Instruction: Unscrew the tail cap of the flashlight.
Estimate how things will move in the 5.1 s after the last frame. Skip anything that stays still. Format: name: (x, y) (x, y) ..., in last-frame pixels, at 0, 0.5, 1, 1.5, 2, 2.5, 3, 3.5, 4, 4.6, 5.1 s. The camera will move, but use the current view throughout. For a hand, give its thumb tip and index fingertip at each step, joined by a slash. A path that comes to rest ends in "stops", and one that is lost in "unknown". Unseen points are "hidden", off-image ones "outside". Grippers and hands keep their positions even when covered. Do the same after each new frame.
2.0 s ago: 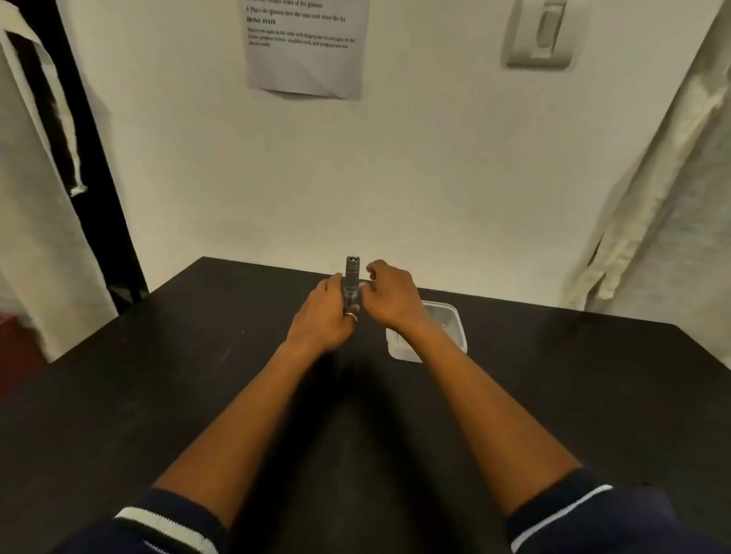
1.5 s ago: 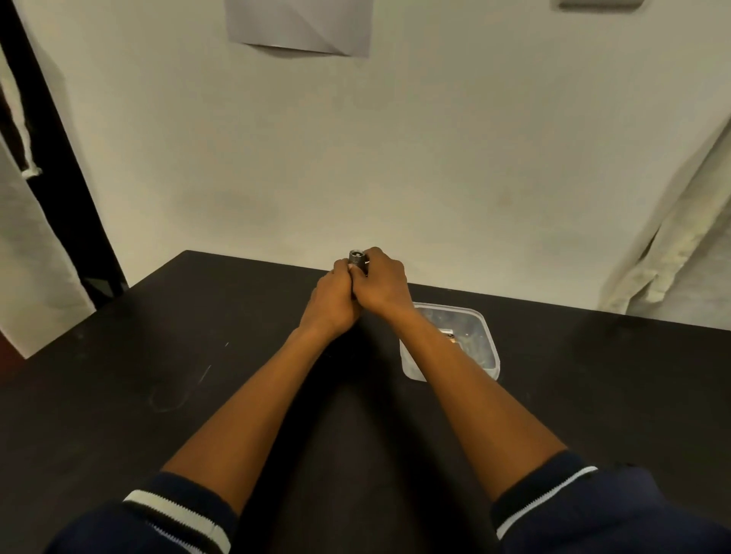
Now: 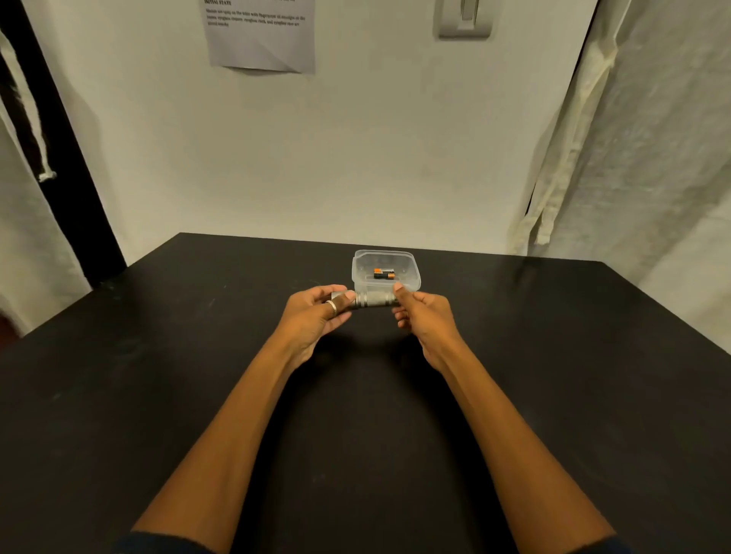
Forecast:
right hand: (397, 286)/(389, 299) (398, 281)/(389, 304) (401, 278)/(399, 311) (394, 273)/(387, 303) (395, 285)/(386, 296) (392, 289)/(388, 304) (392, 290)/(385, 302) (394, 284)/(391, 300) (395, 289)/(391, 300) (393, 299)/(388, 290) (393, 296)/(390, 287)

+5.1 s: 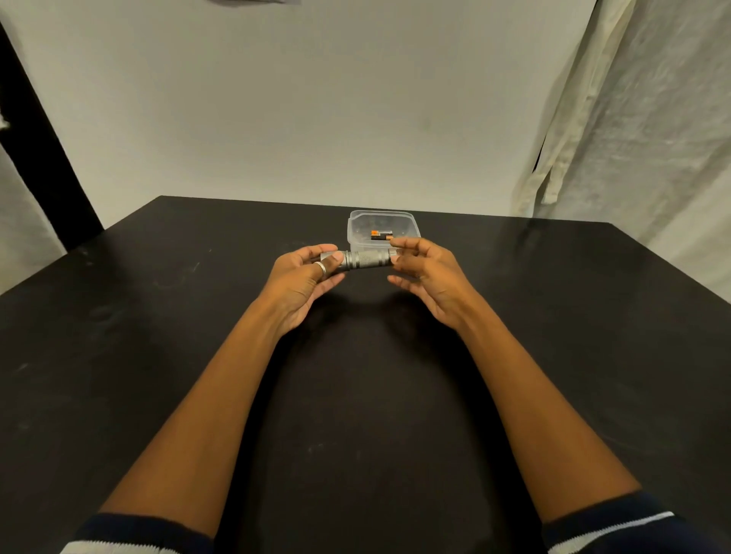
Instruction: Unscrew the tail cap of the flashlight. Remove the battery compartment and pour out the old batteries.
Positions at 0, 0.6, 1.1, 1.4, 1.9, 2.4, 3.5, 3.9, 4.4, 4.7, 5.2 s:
gray metal flashlight body: (354, 259) (355, 261) (355, 261) (355, 261) (357, 262) (355, 263) (350, 255) (353, 255) (350, 227) (353, 227) (366, 263)
round metal tail cap: (394, 257) (394, 259) (394, 260) (395, 259) (397, 260) (396, 259) (409, 293) (412, 298) stops
left hand: (340, 259)/(339, 251) (341, 261)/(340, 252) (340, 259)/(339, 251) (340, 260)/(340, 252) (341, 259)/(342, 252) (341, 259)/(340, 253) (334, 254)/(336, 252) (336, 253)/(338, 251) (338, 214)/(328, 201) (338, 216)/(328, 200) (367, 284)/(366, 253)
right hand: (393, 257)/(389, 247) (395, 247)/(389, 259) (394, 253)/(387, 258) (394, 249)/(389, 255) (395, 270)/(393, 253) (392, 269)/(390, 251) (408, 302)/(404, 289) (394, 248)/(392, 240) (376, 257)/(369, 245) (386, 250)/(380, 241) (392, 240)/(392, 232)

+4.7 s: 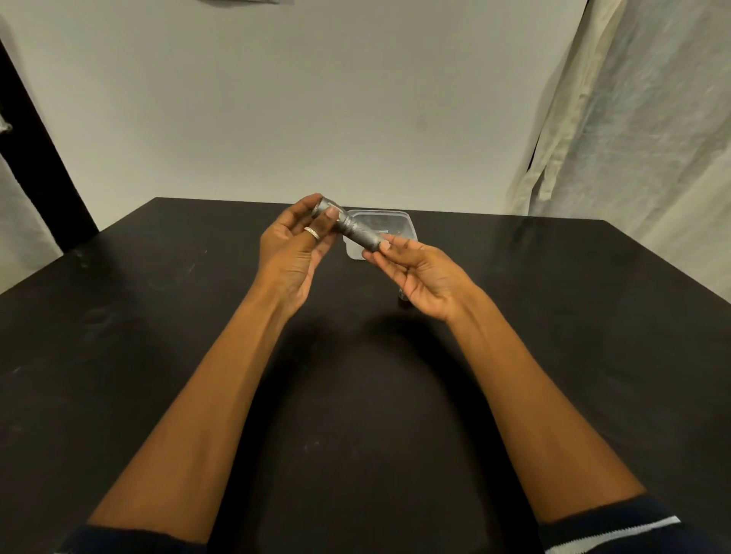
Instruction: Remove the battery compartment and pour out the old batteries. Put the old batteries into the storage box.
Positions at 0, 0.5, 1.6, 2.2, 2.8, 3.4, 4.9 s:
gray metal flashlight body: (347, 225) (361, 261) (336, 265) stops
black battery holder: hidden hidden (402, 235) (401, 253) (389, 259) stops
orange and silver battery: hidden hidden (403, 238) (404, 253) (394, 258) (396, 260) (419, 293)
left hand: (333, 215)/(323, 200) (363, 283)/(362, 253) (356, 218)/(334, 208) (387, 251)/(406, 256) (384, 261)/(395, 260) (384, 262)/(399, 264) (381, 263)/(392, 266)
right hand: (382, 249)/(376, 240) (388, 239)/(387, 231) (414, 220)/(415, 222) (403, 229)/(405, 239) (388, 284)/(394, 245) (390, 285)/(403, 250) (423, 284)/(418, 285)

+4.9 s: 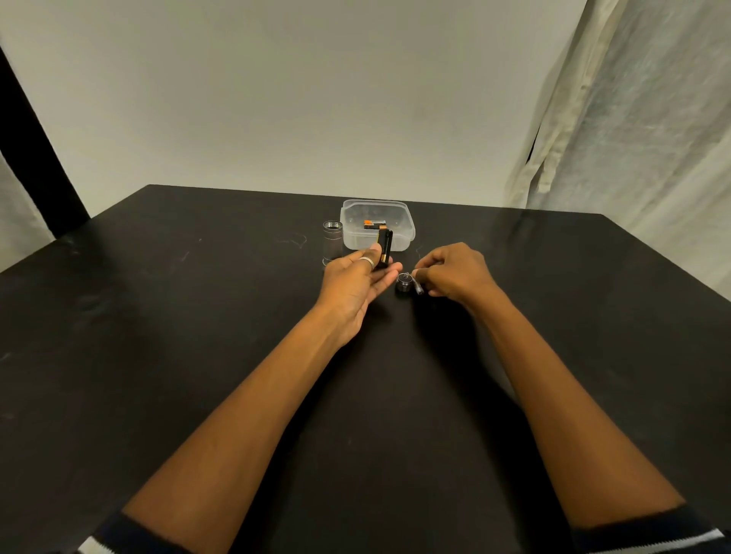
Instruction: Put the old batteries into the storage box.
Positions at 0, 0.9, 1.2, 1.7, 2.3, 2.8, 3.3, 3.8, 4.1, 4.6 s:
black and copper battery: (384, 251) (393, 256) (388, 253) (388, 249) (390, 250) (393, 253) (393, 253) (388, 252) (397, 238) (437, 274)
right hand: (420, 274)/(415, 275) (397, 235)/(399, 237) (404, 245)/(395, 233) (388, 259)/(392, 229) (386, 261)/(394, 228) (393, 267)/(397, 231) (389, 268)/(403, 234) (383, 260)/(385, 244) (405, 229)/(398, 227) (427, 251)/(426, 259)

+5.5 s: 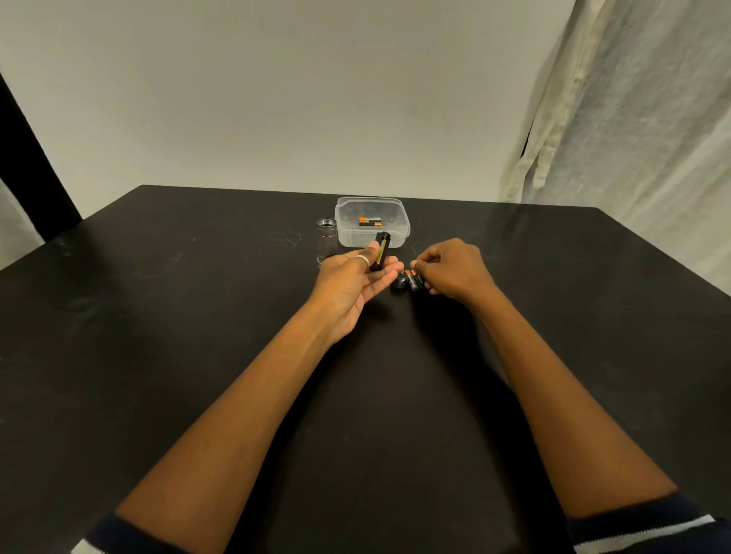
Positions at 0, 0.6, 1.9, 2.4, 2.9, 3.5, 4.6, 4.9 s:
yellow and silver battery: (382, 252) (383, 250) (385, 249) (386, 251) (388, 243) (408, 251) (423, 279) (423, 279)
right hand: (416, 260)/(414, 270) (407, 234)/(401, 238) (384, 259)/(390, 228) (384, 264)/(392, 232) (375, 247)/(384, 240) (411, 255)/(411, 248) (426, 249)/(427, 268) (421, 246)/(423, 262)

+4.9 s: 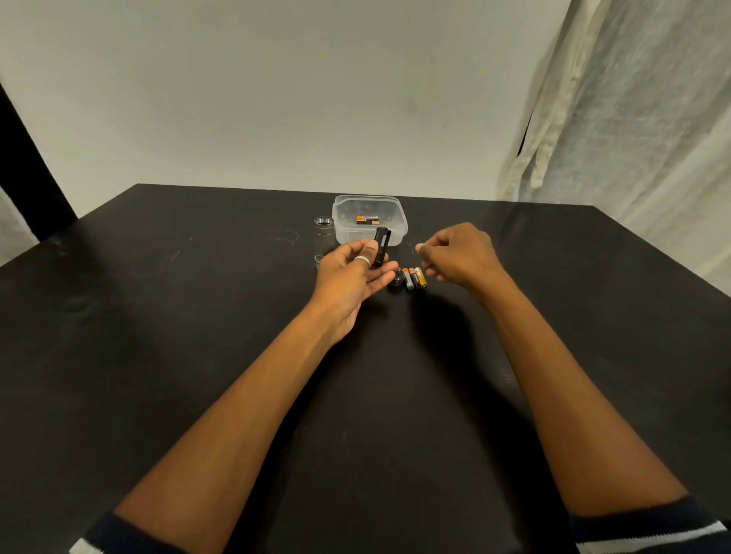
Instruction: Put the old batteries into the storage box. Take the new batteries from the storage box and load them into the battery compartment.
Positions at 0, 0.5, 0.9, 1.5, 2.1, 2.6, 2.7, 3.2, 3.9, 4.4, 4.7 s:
black and copper battery: (368, 223) (368, 223) (368, 223) (363, 221) (362, 187) (396, 211) (399, 220) (386, 236) (379, 237) (386, 235) (386, 240)
right hand: (419, 244)/(421, 260) (404, 207)/(398, 210) (377, 214)/(368, 214) (369, 222)/(366, 219) (369, 196)/(358, 190) (400, 215)/(397, 200) (403, 224)/(400, 209) (393, 239)/(388, 229) (380, 253)/(379, 235) (384, 253)/(386, 228) (386, 240)/(388, 227)

